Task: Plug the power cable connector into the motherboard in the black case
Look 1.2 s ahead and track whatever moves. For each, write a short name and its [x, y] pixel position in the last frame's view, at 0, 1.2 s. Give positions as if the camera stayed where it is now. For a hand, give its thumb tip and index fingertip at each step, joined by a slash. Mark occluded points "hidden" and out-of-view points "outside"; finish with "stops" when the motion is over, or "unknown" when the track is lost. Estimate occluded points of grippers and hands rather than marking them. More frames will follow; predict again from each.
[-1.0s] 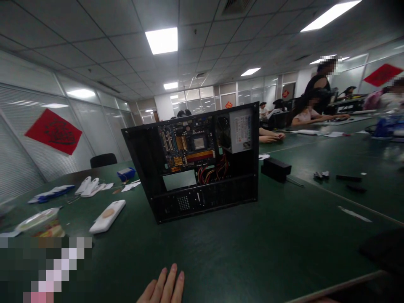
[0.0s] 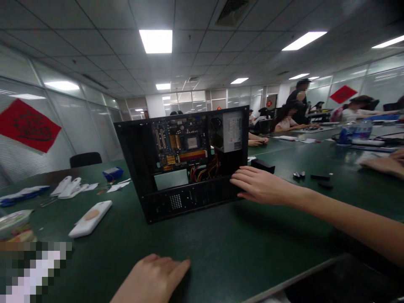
right hand: [238, 194]/[230, 184] [230, 177]/[225, 178]

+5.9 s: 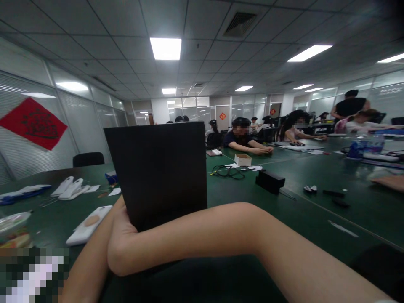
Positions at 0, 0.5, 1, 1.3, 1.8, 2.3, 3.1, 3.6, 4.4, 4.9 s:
black open computer case: hidden hidden [189, 174] [196, 170] [198, 162] [191, 170] [199, 163] stops
power connector with multicolored wires: hidden hidden hidden hidden hidden hidden [187, 179] [197, 171] [200, 159] [196, 157]

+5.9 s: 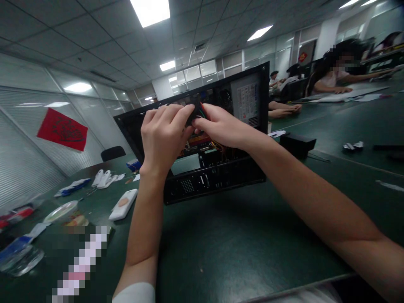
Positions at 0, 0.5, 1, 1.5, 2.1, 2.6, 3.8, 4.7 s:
black open computer case: [201, 140] [201, 140] [201, 140] [201, 140] [201, 140] [201, 140] [201, 140] [186, 145]
power connector with multicolored wires: [194, 109] [190, 122] [205, 145] [205, 147] [205, 146] [203, 146] [205, 145] [200, 152]
left hand: [194, 123]/[194, 107] [186, 128]/[191, 119] [201, 147]/[206, 147] [201, 151]/[205, 151] [201, 152]/[203, 151] [201, 152]/[203, 152] [201, 151]/[204, 151] [200, 157]/[199, 162]
right hand: [190, 121]/[184, 120] [200, 123]/[188, 117] [216, 145]/[214, 145] [215, 151]/[214, 149] [214, 152]/[213, 150] [207, 150]/[205, 146] unknown

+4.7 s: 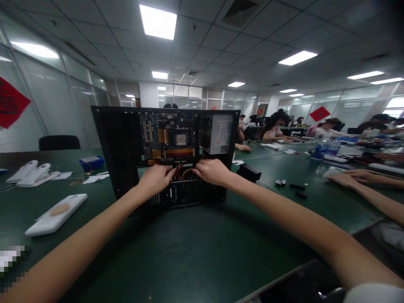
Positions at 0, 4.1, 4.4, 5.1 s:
black open computer case: [169, 157] hidden [158, 172] [183, 159]

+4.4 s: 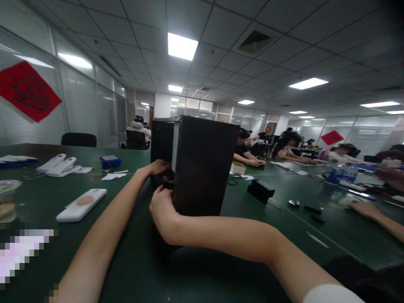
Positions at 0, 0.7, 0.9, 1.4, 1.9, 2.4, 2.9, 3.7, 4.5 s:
black open computer case: [192, 173] [206, 164] stops
power connector with multicolored wires: hidden hidden hidden hidden [183, 179] [188, 169] [193, 159] [197, 167] [203, 162]
right hand: [154, 205]/[155, 195] [219, 184]/[223, 183] [220, 188]/[223, 187] [214, 190]/[222, 189] [186, 185]/[190, 181] [196, 167]/[194, 173] [202, 173]/[204, 179] [197, 172]/[202, 179] [201, 162]/[201, 174]

